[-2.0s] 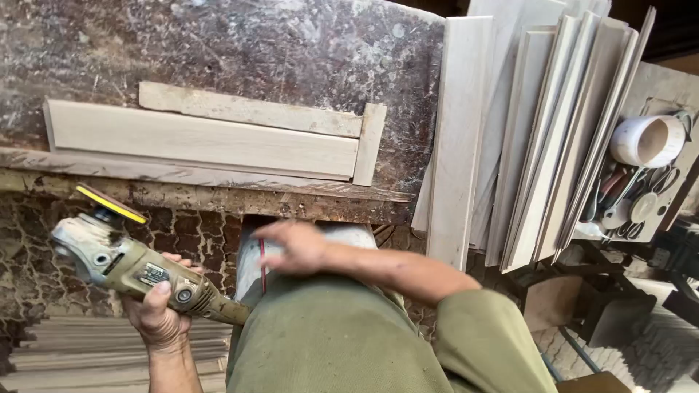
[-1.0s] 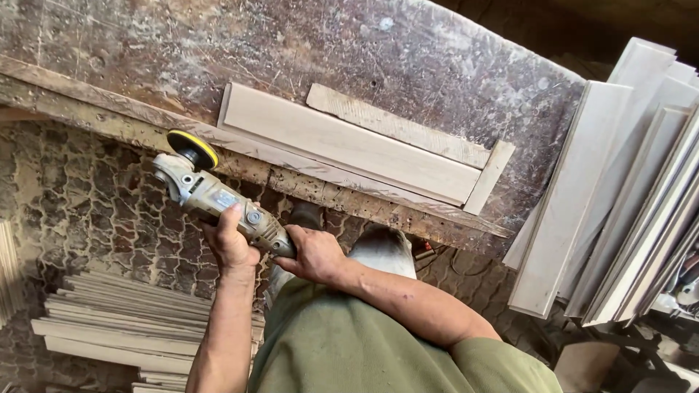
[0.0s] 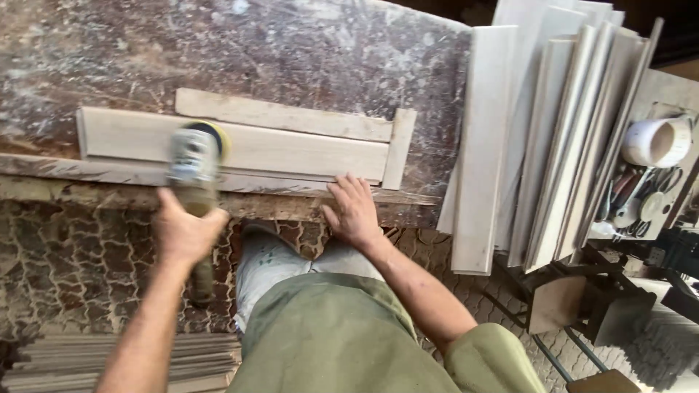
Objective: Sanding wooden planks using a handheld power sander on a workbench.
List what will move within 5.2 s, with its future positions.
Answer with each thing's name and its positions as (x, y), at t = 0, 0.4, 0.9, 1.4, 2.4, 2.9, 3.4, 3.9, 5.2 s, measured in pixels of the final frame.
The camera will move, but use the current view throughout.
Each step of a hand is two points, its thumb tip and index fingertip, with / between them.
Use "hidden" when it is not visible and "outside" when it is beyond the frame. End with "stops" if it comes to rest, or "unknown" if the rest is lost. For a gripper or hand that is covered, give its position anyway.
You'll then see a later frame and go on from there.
handheld power sander with yellow disc: (196, 191) (351, 189) (146, 169) (350, 180) (355, 196) (123, 201) (298, 206) (223, 192) (143, 201)
left hand: (220, 215)/(188, 195) (345, 218)/(330, 193) (169, 189)/(129, 169) (349, 204)/(333, 176) (344, 227)/(331, 195) (160, 216)/(122, 202) (301, 239)/(280, 214) (241, 222)/(217, 205) (172, 222)/(148, 207)
right hand: (322, 207)/(328, 185) (377, 212)/(385, 195) (377, 176)/(381, 173) (392, 193)/(396, 180) (386, 134)/(396, 142) (392, 127)/(406, 132) (380, 136)/(389, 140) (385, 156)/(397, 155) (406, 157)/(413, 158)

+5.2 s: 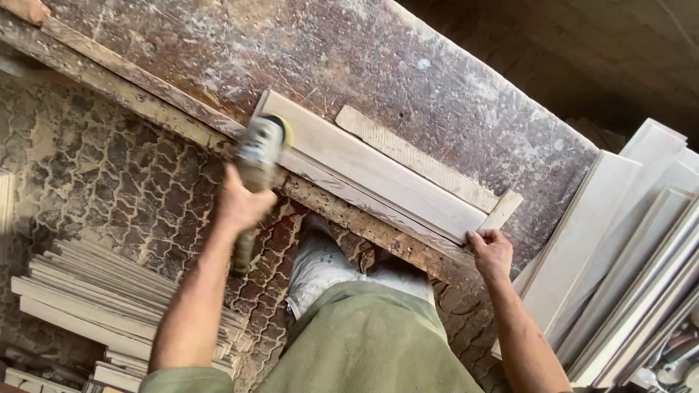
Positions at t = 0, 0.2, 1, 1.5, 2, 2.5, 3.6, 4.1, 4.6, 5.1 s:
handheld power sander with yellow disc: (256, 169) (240, 156) (367, 215) (240, 177) (324, 249) (253, 265) hidden hidden hidden (249, 243)
pale wooden plank: (369, 168) (369, 168) (369, 168) (326, 162) (325, 171) (270, 162) outside outside outside outside
pale wooden plank: (573, 246) (573, 246) (573, 246) (573, 246) (573, 246) (573, 246) (573, 246) (573, 246) (595, 234) (422, 180)
left hand: (270, 197)/(254, 175) (258, 181)/(228, 157) (358, 244)/(349, 215) (256, 200)/(229, 172) (323, 277)/(316, 257) (262, 288)/(244, 272) unknown
right hand: (470, 234)/(475, 237) (459, 227)/(464, 229) (446, 205)/(455, 197) (414, 207)/(425, 195) (413, 205)/(437, 201) (317, 143)/(334, 130) outside (292, 74)/(301, 64) (535, 249)/(595, 249) (399, 209)/(411, 172)

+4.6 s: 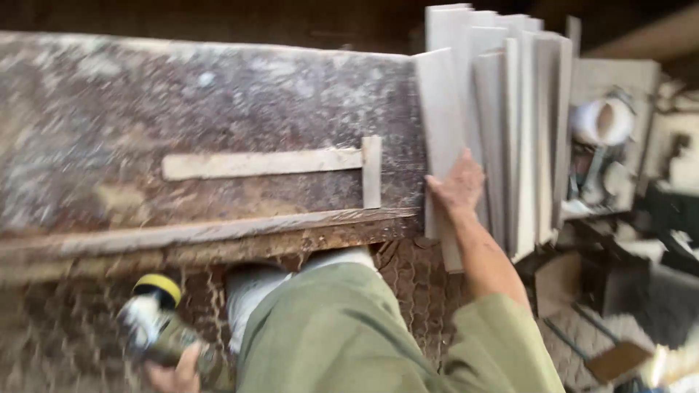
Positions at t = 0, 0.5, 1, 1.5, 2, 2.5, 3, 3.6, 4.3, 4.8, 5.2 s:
handheld power sander with yellow disc: hidden (187, 351) (122, 324) (103, 285) (232, 257) (323, 232) (115, 275) (286, 239) (105, 287) (128, 283) (226, 241)
pale wooden plank: (443, 147) (282, 204) (201, 199) (222, 208) (214, 215) stops
right hand: (429, 176)/(467, 148) (303, 224)/(288, 190) (242, 214)/(217, 197) (305, 227)/(294, 210) (343, 246)/(342, 233) (359, 237)/(360, 225) (350, 206)/(360, 191) (355, 196)/(357, 186) (353, 190)/(356, 182) stops

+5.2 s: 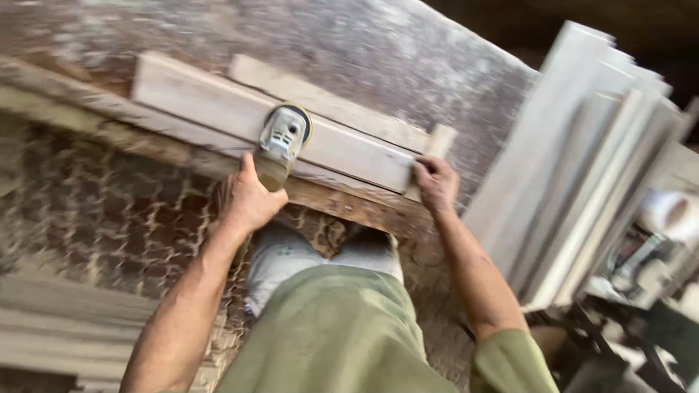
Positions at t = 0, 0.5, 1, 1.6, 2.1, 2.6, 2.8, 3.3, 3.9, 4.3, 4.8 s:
handheld power sander with yellow disc: (274, 164) (338, 188) (127, 156) (378, 209) (146, 163) (319, 197) (373, 216) (132, 165) (296, 194) (302, 199) (315, 199)
left hand: (281, 192)/(255, 164) (338, 220)/(315, 191) (166, 176)/(120, 157) (363, 234)/(351, 201) (180, 187)/(141, 166) (318, 230)/(297, 204) (360, 243)/(348, 215) (167, 189)/(132, 167) (291, 225)/(272, 194) (298, 231)/(280, 205) (308, 230)/(291, 205)
right hand: (417, 164)/(419, 159) (409, 162)/(414, 152) (412, 166)/(417, 158) (404, 158)/(406, 157) (422, 156)/(427, 156) (403, 152)/(407, 153) (405, 153)/(413, 155) (408, 157)/(414, 159) (386, 147)/(393, 148) (389, 151)/(393, 152) (399, 156)/(402, 152)

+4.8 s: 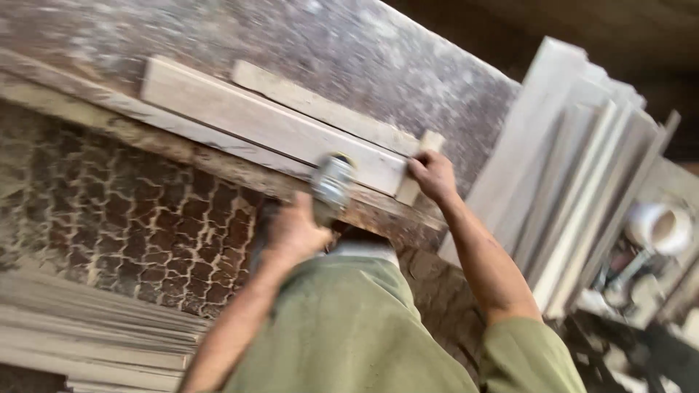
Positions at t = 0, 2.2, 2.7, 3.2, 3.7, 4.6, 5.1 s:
handheld power sander with yellow disc: (328, 200) hidden hidden (178, 237) (224, 274) (171, 195) (203, 145)
pale wooden plank: (275, 126) outside outside outside outside stops
pale wooden plank: (519, 153) (519, 153) (519, 153) (570, 169) (431, 118) (299, 132) (319, 147)
right hand: (406, 166)/(409, 163) (118, 1)/(140, 23) (193, 69)/(204, 61) (499, 210)/(560, 215) (445, 192)/(454, 198) (372, 196)/(383, 173) (388, 222)/(411, 198)

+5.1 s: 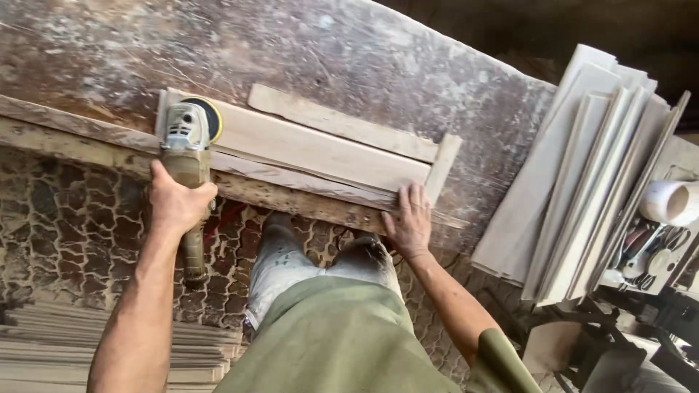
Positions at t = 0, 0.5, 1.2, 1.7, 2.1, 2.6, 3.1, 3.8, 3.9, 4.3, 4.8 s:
handheld power sander with yellow disc: (187, 166) (373, 193) (198, 182) (333, 201) (167, 184) (375, 198) (245, 190) (353, 204) (379, 210) (261, 191) (204, 198)
left hand: (215, 186)/(177, 166) (375, 220)/(357, 196) (227, 206)/(194, 186) (326, 227)/(310, 204) (201, 202)/(167, 187) (371, 230)/(354, 202) (260, 218)/(234, 199) (352, 233)/(332, 203) (373, 238)/(355, 206) (272, 221)/(245, 199) (227, 220)/(200, 202)
right hand: (383, 211)/(402, 185) (409, 226)/(420, 210) (418, 178)/(426, 170) (421, 175)/(430, 169) (421, 168)/(430, 162) (423, 158)/(423, 157) (425, 166)/(431, 161) (408, 159)/(413, 155) (407, 158)/(413, 155) (421, 162)/(427, 157) (415, 162)/(422, 158)

